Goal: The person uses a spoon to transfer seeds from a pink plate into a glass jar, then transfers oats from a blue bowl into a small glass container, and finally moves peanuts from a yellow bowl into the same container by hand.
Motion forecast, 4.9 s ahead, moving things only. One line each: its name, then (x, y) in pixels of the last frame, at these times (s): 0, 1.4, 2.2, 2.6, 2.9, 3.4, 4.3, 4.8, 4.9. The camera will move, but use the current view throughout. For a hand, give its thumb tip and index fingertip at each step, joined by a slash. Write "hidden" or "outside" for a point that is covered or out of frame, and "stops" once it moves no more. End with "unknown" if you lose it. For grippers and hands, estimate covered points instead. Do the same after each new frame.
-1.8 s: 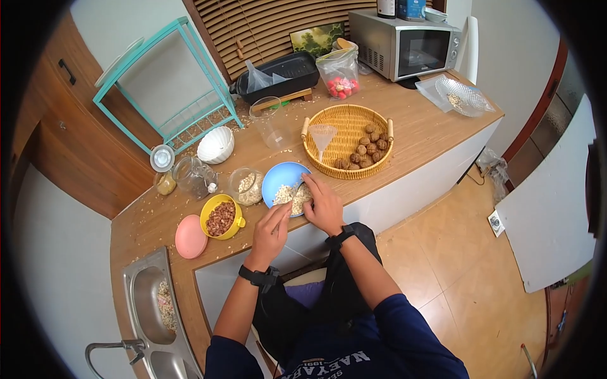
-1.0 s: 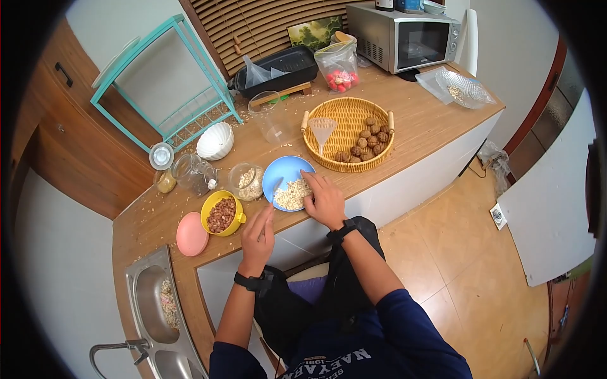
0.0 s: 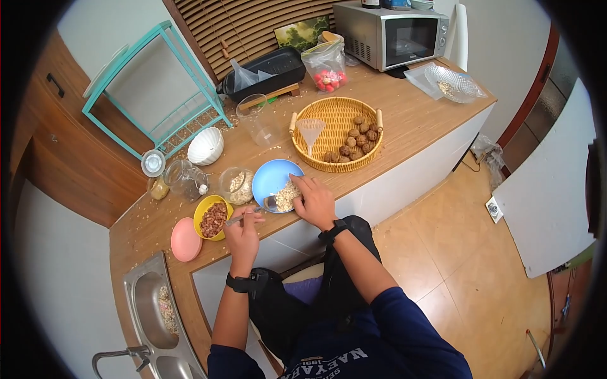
metal spoon: (253, 211) (246, 211) (228, 193) (264, 197) (251, 204) (269, 205) (289, 206) (291, 205) (288, 209)
left hand: (249, 208)/(255, 209) (238, 209)/(246, 204) (225, 205)/(225, 196) (265, 207)/(263, 196) (250, 209)/(250, 209) (268, 215)/(268, 210) (286, 216)/(285, 206) (290, 219)/(289, 208) (285, 222)/(286, 211)
right hand: (299, 197)/(292, 176) (299, 197)/(293, 173) (300, 197)/(292, 176) (300, 197)/(292, 176) (299, 196)/(292, 175) (298, 197)/(292, 174) (299, 197)/(300, 164) stops

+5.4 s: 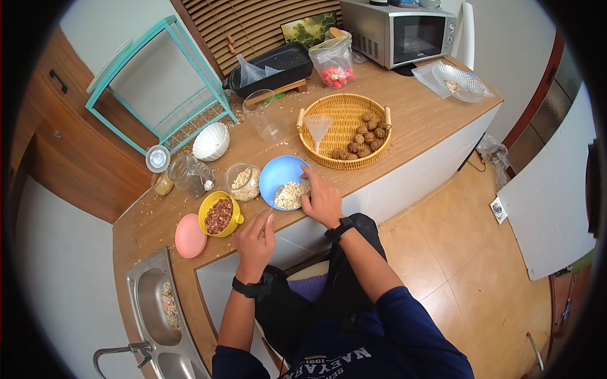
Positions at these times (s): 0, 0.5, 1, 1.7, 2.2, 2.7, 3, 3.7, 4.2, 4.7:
metal spoon: (272, 209) (262, 212) (265, 208) (265, 207) (233, 195) (230, 189) (275, 191) (285, 204) (264, 200) (282, 204)
left hand: (269, 218)/(269, 213) (261, 212)/(260, 214) (263, 203)/(272, 211) (257, 208)/(268, 209) (221, 198)/(232, 199) (228, 202)/(229, 195) (269, 205)/(270, 196) (279, 214)/(281, 205) (258, 215)/(259, 206) (275, 214)/(277, 204)
right hand: (307, 194)/(305, 165) (307, 194)/(303, 169) (306, 193)/(303, 178) (305, 192)/(302, 174) (305, 193)/(302, 182) (305, 194)/(302, 181) (305, 195)/(301, 175) (306, 195)/(307, 166) stops

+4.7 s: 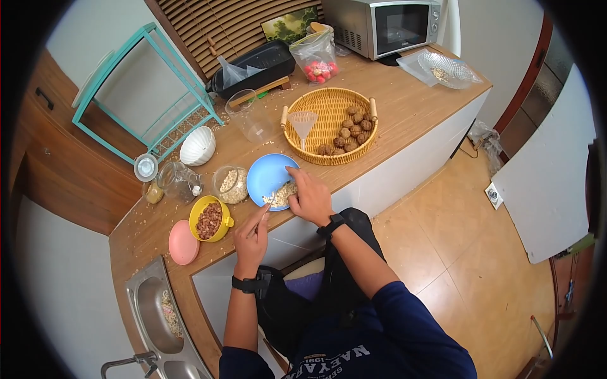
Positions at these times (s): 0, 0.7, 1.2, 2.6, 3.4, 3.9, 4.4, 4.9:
metal spoon: (269, 205) (244, 205) (252, 211) (223, 199) (216, 235) (257, 262) (267, 276) (261, 274)
blue bowl: (273, 182) (272, 183) (273, 185) (272, 184) (275, 182) (275, 186) (277, 166) (223, 160)
left hand: (263, 216)/(265, 205) (242, 209)/(243, 207) (246, 207)/(252, 217) (208, 204)/(220, 204) (195, 238)/(211, 249) (238, 252)/(250, 261) (257, 267)/(266, 280) (254, 266)/(260, 279)
right hand: (294, 194)/(290, 168) (294, 194)/(288, 172) (294, 196)/(288, 175) (294, 194)/(289, 175) (299, 193)/(295, 169) (296, 186)/(299, 163) (295, 171)/(295, 154) (240, 166)/(240, 138)

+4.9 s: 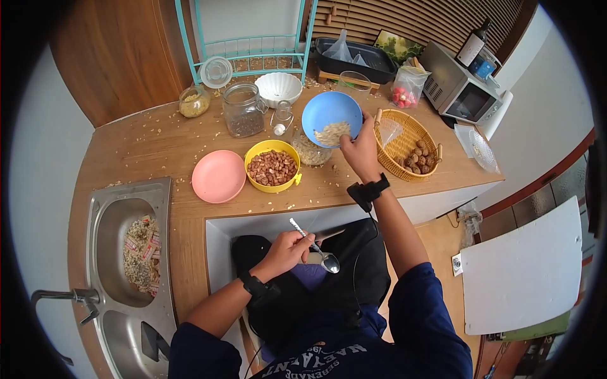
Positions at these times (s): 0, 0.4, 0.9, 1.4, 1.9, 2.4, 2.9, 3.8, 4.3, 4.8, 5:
blue bowl: (332, 119) (334, 112) (322, 114) (317, 118) (314, 120) (363, 156) stops
small round glass jar of oats: (312, 148) (312, 148) (312, 148) (312, 148) (312, 148) (312, 148) (312, 145) (306, 137) stops
right hand: (346, 135)/(360, 113) (348, 128)/(363, 102) (344, 133)/(346, 102) (338, 139)/(329, 112) (336, 142)/(331, 113) (377, 166)/(386, 148) (320, 159)/(323, 142) (299, 158)/(305, 140) (287, 150)/(303, 139) (290, 154)/(307, 141) (291, 154)/(307, 140)

